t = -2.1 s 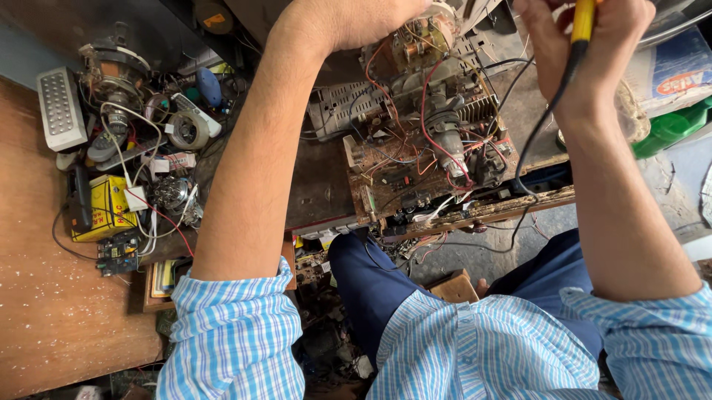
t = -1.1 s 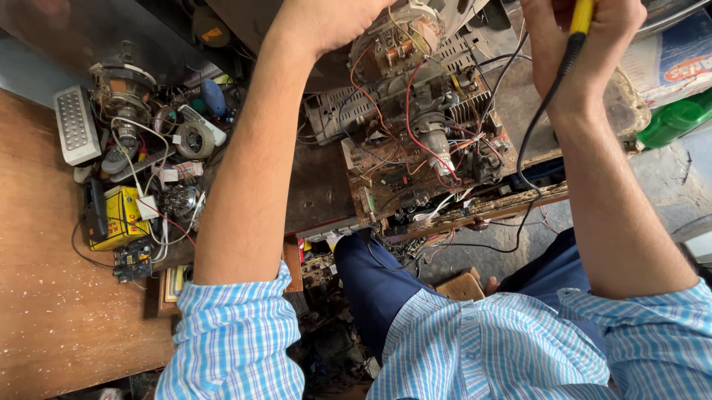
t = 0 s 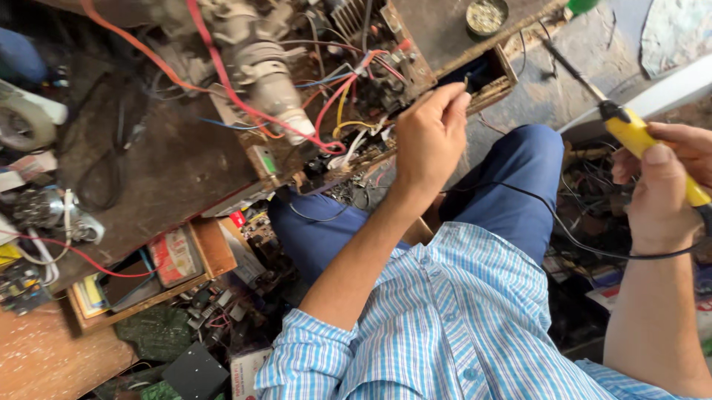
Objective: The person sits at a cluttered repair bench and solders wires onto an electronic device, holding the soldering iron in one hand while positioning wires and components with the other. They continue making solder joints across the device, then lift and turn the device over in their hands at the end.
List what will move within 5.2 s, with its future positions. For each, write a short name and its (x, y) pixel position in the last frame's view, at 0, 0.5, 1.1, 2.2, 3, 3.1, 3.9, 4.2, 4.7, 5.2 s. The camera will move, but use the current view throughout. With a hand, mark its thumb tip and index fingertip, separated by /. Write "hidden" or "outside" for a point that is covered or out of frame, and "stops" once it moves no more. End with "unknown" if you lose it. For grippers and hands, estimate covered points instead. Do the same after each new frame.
yellow soldering iron: (632, 133) (597, 84) (524, 26) outside (547, 128) (522, 135) (470, 142) (466, 142) (454, 142) (461, 143)
thin yellow wire: (350, 122) (363, 106) (356, 102) (354, 101) hidden hidden hidden hidden hidden (336, 118)
left hand: (465, 95)/(462, 87) (448, 75)/(443, 69) (424, 90)/(420, 81) (424, 91)/(420, 82) (399, 141)/(395, 134) (395, 137)/(391, 131) (393, 140)/(388, 130) (395, 140)/(388, 130) (392, 140)/(386, 130) (387, 143)/(384, 136)
right hand: (657, 147)/(655, 138) (600, 96)/(616, 82) (526, 35)/(529, 20) (566, 0)/outside (554, 139)/(561, 126) (529, 144)/(535, 133) (474, 146)/(478, 134) (470, 147)/(473, 133) (462, 148)/(459, 137) (465, 145)/(468, 134)

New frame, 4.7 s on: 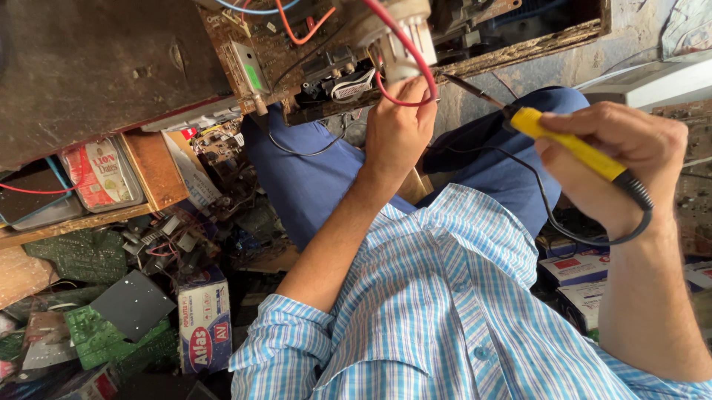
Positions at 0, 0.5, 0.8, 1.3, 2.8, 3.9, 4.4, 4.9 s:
yellow soldering iron: (540, 127) (543, 128) (606, 130) outside (618, 90) hidden (566, 144) (534, 134)
thin yellow wire: hidden (366, 44) (367, 46) hidden hidden (358, 67) (365, 47) (365, 42)
left hand: (433, 94)/(431, 78) (428, 97)/(426, 87) (427, 96)/(425, 87) (425, 95)/(424, 89) (515, 93)/(510, 80) (424, 105)/(422, 93) (423, 92)/(422, 85) (422, 92)/(420, 83)
right hand: (548, 138)/(550, 122) (549, 133)/(558, 118) (609, 144)/(610, 124) (648, 16)/outside (501, 113)/(557, 121) (681, 21)/(692, 3) (586, 165)/(598, 154) (548, 148)/(557, 128)

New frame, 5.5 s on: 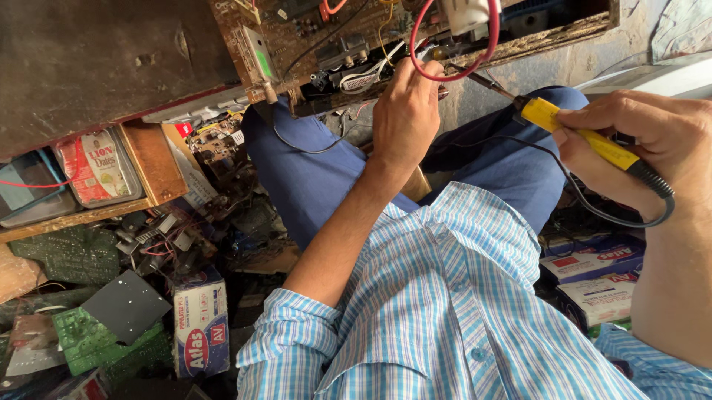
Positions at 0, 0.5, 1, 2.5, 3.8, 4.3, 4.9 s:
yellow soldering iron: (550, 118) (556, 113) (565, 106) (546, 112) (534, 131) (579, 127) (560, 133)
right hand: (555, 131)/(565, 117) (570, 127)/(574, 115) (588, 120)/(593, 113) (559, 133)/(562, 113) (543, 141)/(557, 134) (598, 144)/(606, 143) (574, 148)/(588, 136)

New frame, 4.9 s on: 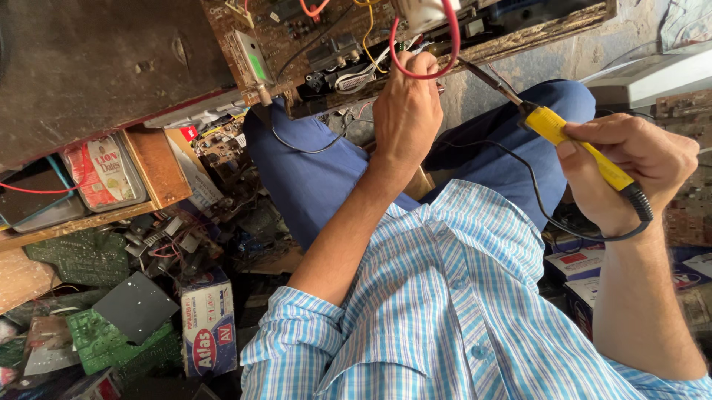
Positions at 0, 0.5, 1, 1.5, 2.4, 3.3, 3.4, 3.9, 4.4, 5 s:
yellow soldering iron: (551, 127) (533, 123) (525, 122) (523, 125) outside outside outside (549, 115) (534, 121) (591, 161)
left hand: (435, 70)/(431, 65) (434, 73)/(426, 72) (433, 72)/(426, 70) (427, 77)/(422, 64) (432, 71)/(428, 66) (433, 77)/(428, 68) (432, 73)/(426, 67) (433, 75)/(427, 68) (433, 72)/(425, 68) (433, 92)/(429, 90)
right hand: (564, 141)/(579, 129) (545, 136)/(557, 125) (539, 131)/(548, 127) (543, 137)/(549, 130) (707, 18)/outside outside outside (559, 125)/(573, 113) (543, 134)/(555, 118) (610, 174)/(621, 170)

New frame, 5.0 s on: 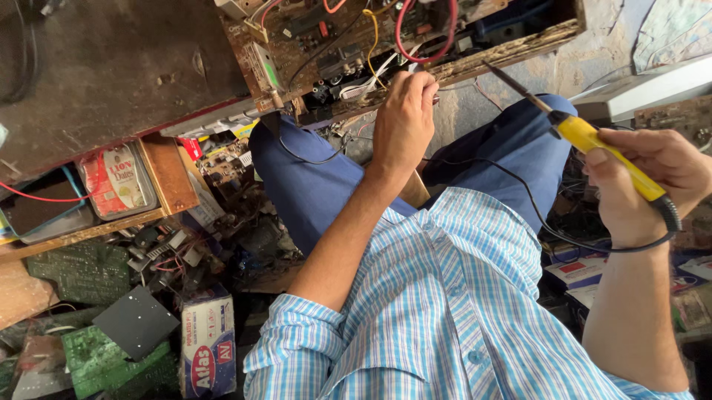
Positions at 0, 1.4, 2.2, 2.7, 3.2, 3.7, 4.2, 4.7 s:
yellow soldering iron: (581, 134) outside outside outside outside outside outside outside
thin yellow wire: (373, 47) outside outside outside outside outside outside outside
right hand: (598, 145)/(608, 141) outside outside outside outside outside outside outside

